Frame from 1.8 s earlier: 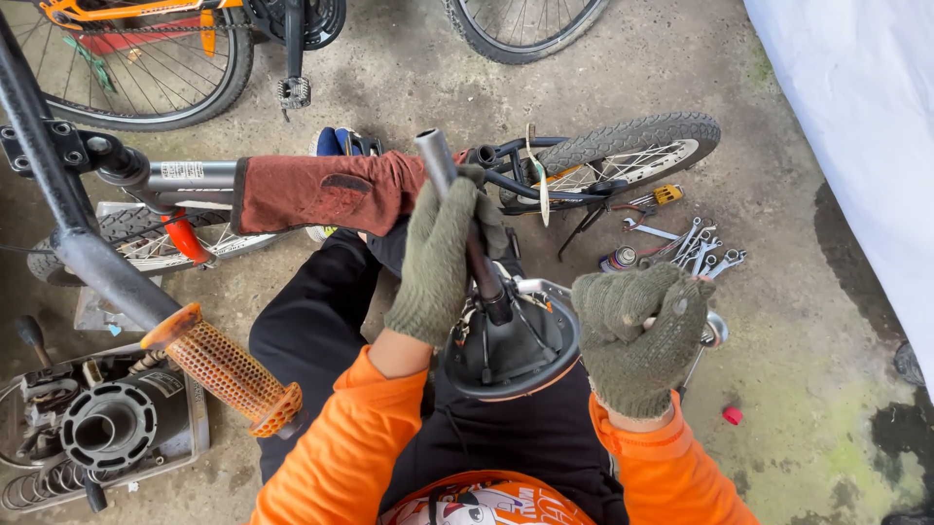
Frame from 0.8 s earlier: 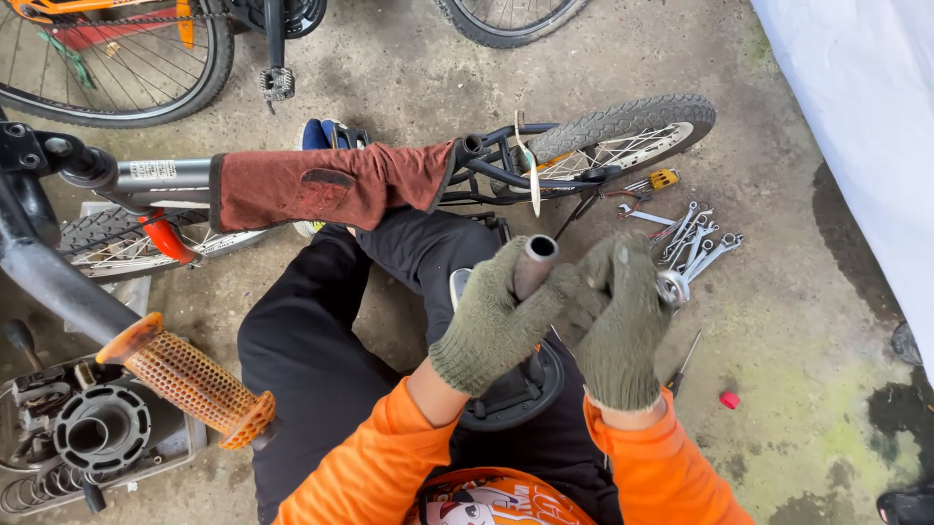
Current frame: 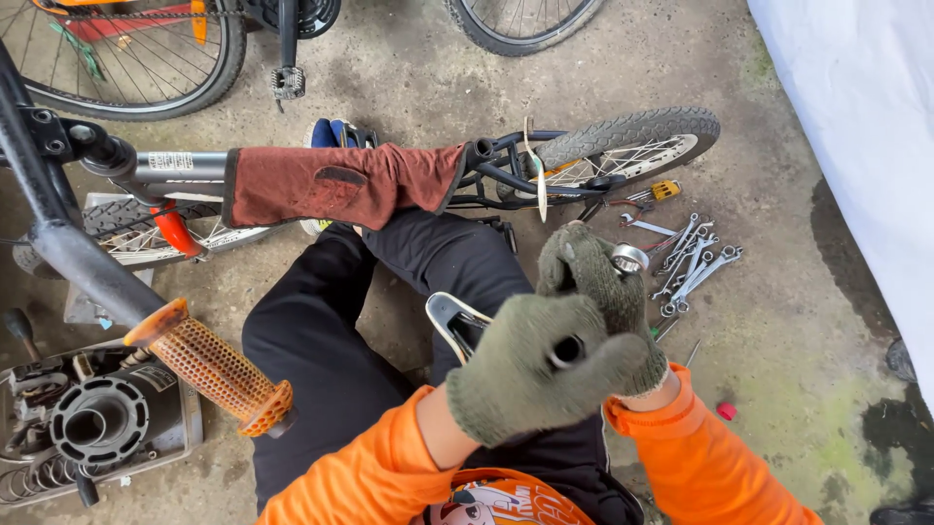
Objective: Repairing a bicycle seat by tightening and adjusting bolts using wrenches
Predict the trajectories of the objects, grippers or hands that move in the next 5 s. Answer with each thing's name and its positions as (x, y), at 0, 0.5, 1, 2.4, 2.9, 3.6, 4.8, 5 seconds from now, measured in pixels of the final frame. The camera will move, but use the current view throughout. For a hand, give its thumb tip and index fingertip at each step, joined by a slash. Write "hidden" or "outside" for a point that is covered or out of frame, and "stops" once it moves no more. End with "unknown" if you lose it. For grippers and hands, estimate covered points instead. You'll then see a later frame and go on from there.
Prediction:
bicycle saddle with seat post: (470, 332) (481, 376) (501, 388) (514, 360) (549, 377) (543, 357) (532, 336) (535, 337)
silver offset ring wrench: (606, 289) (571, 287) (513, 293) (507, 256) (546, 255) (636, 228) (627, 361) (623, 365)
left hand: (623, 349)/(590, 354) (690, 440)/(647, 427) (714, 512)/(699, 517) outside (565, 356)/(559, 340) (544, 356)/(527, 346) (522, 332)/(514, 310) (525, 329)/(522, 296)
right hand: (608, 274)/(569, 266) (514, 275)/(511, 302) (476, 250)/(455, 269) (496, 254)/(485, 268) (527, 235)/(519, 237) (612, 225)/(603, 255) (594, 344)/(591, 320) (592, 349)/(588, 329)

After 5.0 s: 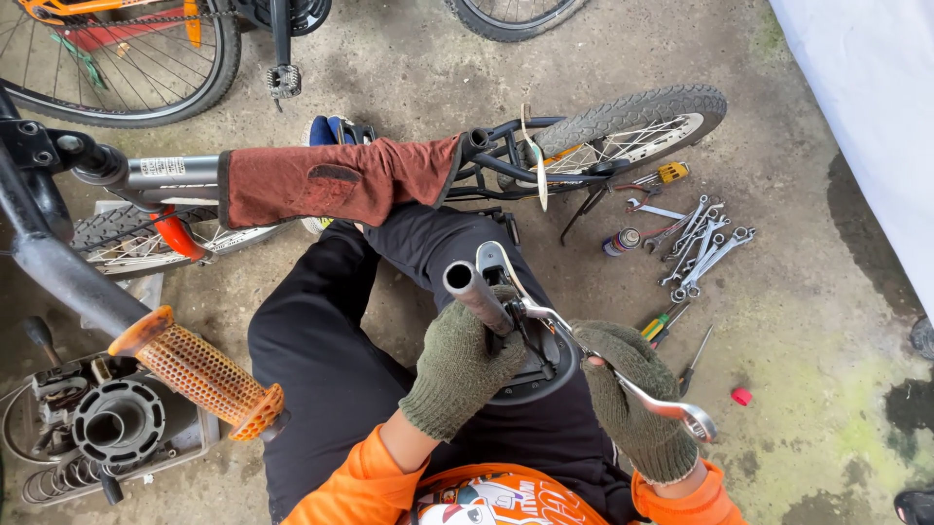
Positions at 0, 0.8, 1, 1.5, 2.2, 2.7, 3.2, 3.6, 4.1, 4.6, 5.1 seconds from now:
bicycle saddle with seat post: (525, 347) (521, 373) (526, 384) (520, 392) (494, 392) (494, 393) (480, 369) (473, 371) (470, 374) (467, 389) (456, 362)
silver offset ring wrench: (616, 373) (602, 399) (588, 418) (567, 396) (587, 335) (558, 292) (528, 282) (528, 267) (523, 257) (521, 269) (540, 267)
left hand: (515, 340)/(511, 306) (528, 284)/(536, 270) (520, 274)/(521, 293) (561, 246)/(551, 282) (564, 263)/(547, 293) (549, 261)/(547, 281) (489, 228)/(492, 242) (502, 192)/(505, 212) (493, 201)/(496, 228) (477, 273)/(479, 298) (491, 214)/(498, 218)
right hand: (583, 358)/(579, 337) (553, 408)/(552, 337) (550, 488)/(559, 345) (564, 455)/(595, 446) (616, 300)/(611, 275) (591, 172)/(588, 151) (520, 162)/(501, 131) (503, 175)/(508, 150) (493, 171)/(518, 171) (472, 166)/(502, 182) (531, 192)/(546, 186)

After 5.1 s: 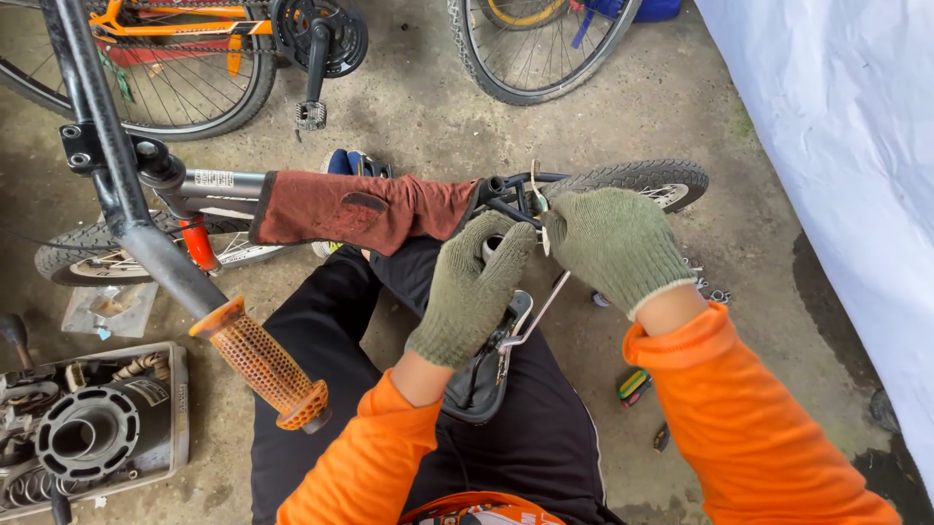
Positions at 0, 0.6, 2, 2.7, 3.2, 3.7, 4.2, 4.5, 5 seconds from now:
bicycle saddle with seat post: (485, 367) (469, 342) (474, 346) (481, 338) (481, 332) (482, 327) (482, 320) stops
silver offset ring wrench: (555, 292) (556, 311) (553, 326) (554, 326) (558, 328) (546, 348) (544, 337) (544, 329) (551, 320)
left hand: (530, 235)/(532, 240) (428, 242)/(445, 274) (456, 265)/(463, 296) (500, 353)/(475, 324) (496, 354)/(491, 314) (499, 348)/(491, 306) (502, 330)/(490, 295) (484, 295)/(493, 288) (484, 307)/(484, 297)
right hand: (553, 223)/(564, 220) (562, 266)/(579, 272) (563, 326)/(575, 317) (559, 325)/(567, 312) (574, 330)/(591, 323) (597, 355)/(570, 343) (578, 336)/(571, 336) (566, 333)/(565, 331) (576, 323)/(565, 316)

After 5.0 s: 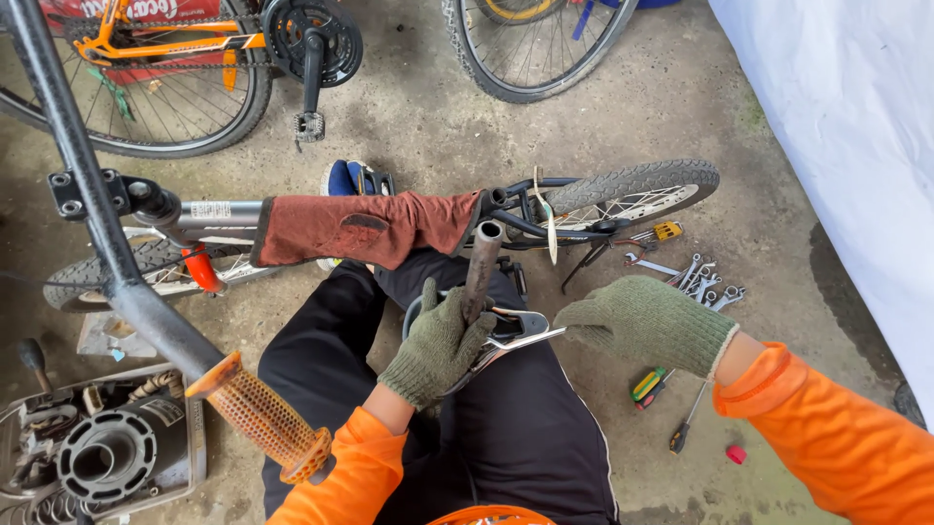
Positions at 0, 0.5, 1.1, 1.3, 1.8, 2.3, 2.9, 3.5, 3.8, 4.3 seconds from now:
bicycle saddle with seat post: (485, 327) (487, 320) (491, 316) (488, 317) (481, 339) (491, 348) (493, 366) (507, 373) (513, 365) (513, 367)
silver offset ring wrench: (555, 332) (560, 331) (556, 342) (557, 339) (562, 329) (581, 334) (611, 329) (574, 426) (579, 432) (585, 435)
left hand: (485, 321)/(485, 310) (497, 326)/(490, 309) (495, 319)/(485, 309) (495, 318)/(483, 310) (484, 328)/(477, 315) (506, 343)/(479, 342) (508, 347)/(490, 328) (522, 369)/(494, 372) (535, 365)/(501, 373) (529, 377)/(513, 354)
right hand: (581, 336)/(569, 328) (586, 334)/(589, 326) (578, 348)/(572, 336) (576, 344)/(570, 331) (583, 339)/(592, 291) (556, 341)/(547, 338) (543, 354)/(544, 336) (542, 390)/(569, 345) (546, 384)/(542, 344) (547, 382)/(539, 351)

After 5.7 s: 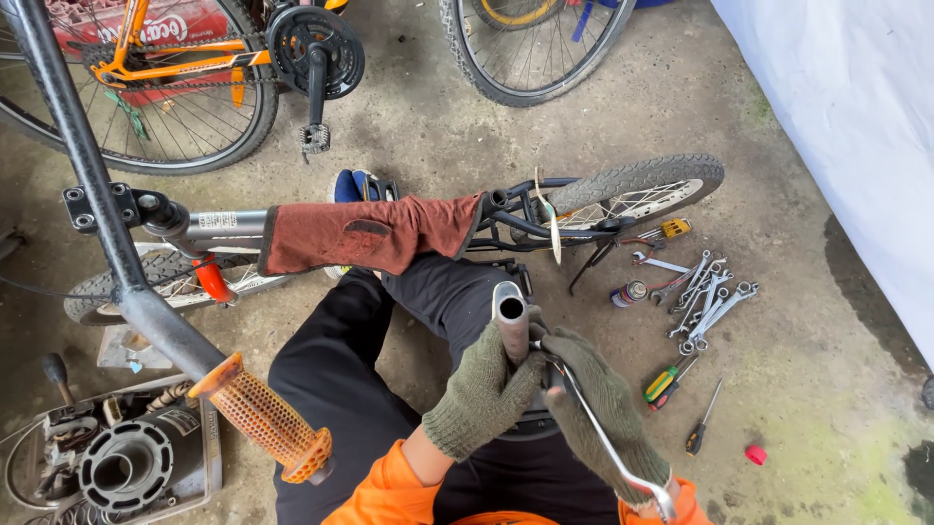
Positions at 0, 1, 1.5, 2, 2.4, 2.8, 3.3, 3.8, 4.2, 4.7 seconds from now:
bicycle saddle with seat post: (525, 372) (513, 386) (506, 410) (495, 409) (519, 424) (525, 409) (536, 401) (510, 375) (532, 403) (525, 369)
silver offset ring wrench: (601, 435) (583, 411) (546, 403) (543, 440) (631, 416) (623, 360) (626, 343) (585, 340) (607, 342) (609, 322)
left hand: (540, 364)/(538, 315) (528, 276)/(523, 285) (575, 263)/(544, 298) (608, 289)/(579, 308) (565, 254)/(553, 213) (574, 289)/(529, 206) (535, 373)/(527, 297) (517, 352)/(537, 289) (565, 369)/(549, 316) (580, 417)/(524, 372)
right hand: (543, 390)/(549, 344) (608, 435)/(575, 461) (531, 463)/(519, 465) (509, 460)/(502, 457) (656, 371)/(618, 383) (671, 300)/(676, 266) (668, 306)/(692, 253) (583, 332)/(590, 307) (610, 326)/(617, 306) (617, 277)/(632, 262)

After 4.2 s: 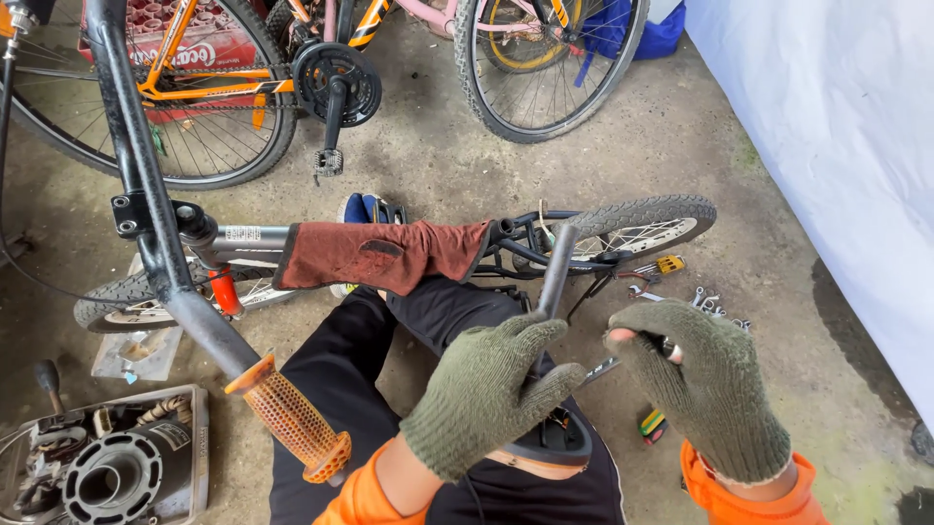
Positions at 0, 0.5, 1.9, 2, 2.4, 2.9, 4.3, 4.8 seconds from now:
bicycle saddle with seat post: (543, 416) (535, 385) (538, 337) (535, 335) (547, 286) (542, 245) (512, 257) (494, 265)
silver offset ring wrench: (613, 362) (616, 343) (596, 378) (596, 377) (597, 338) (583, 318) (550, 325) (535, 330)
left hand: (575, 384)/(560, 334) (587, 432)/(533, 387) (545, 381)/(525, 294) (524, 380)/(508, 306) (503, 319)/(511, 263) (483, 273)/(508, 216) (468, 266)/(457, 219) (449, 278)/(449, 239)
right hand: (616, 347)/(623, 328) (624, 301)/(638, 287) (622, 382)/(626, 377) (628, 380)/(629, 375) (649, 348)/(640, 344) (650, 342)/(633, 323) (602, 339)/(589, 328) (581, 343)/(572, 330)

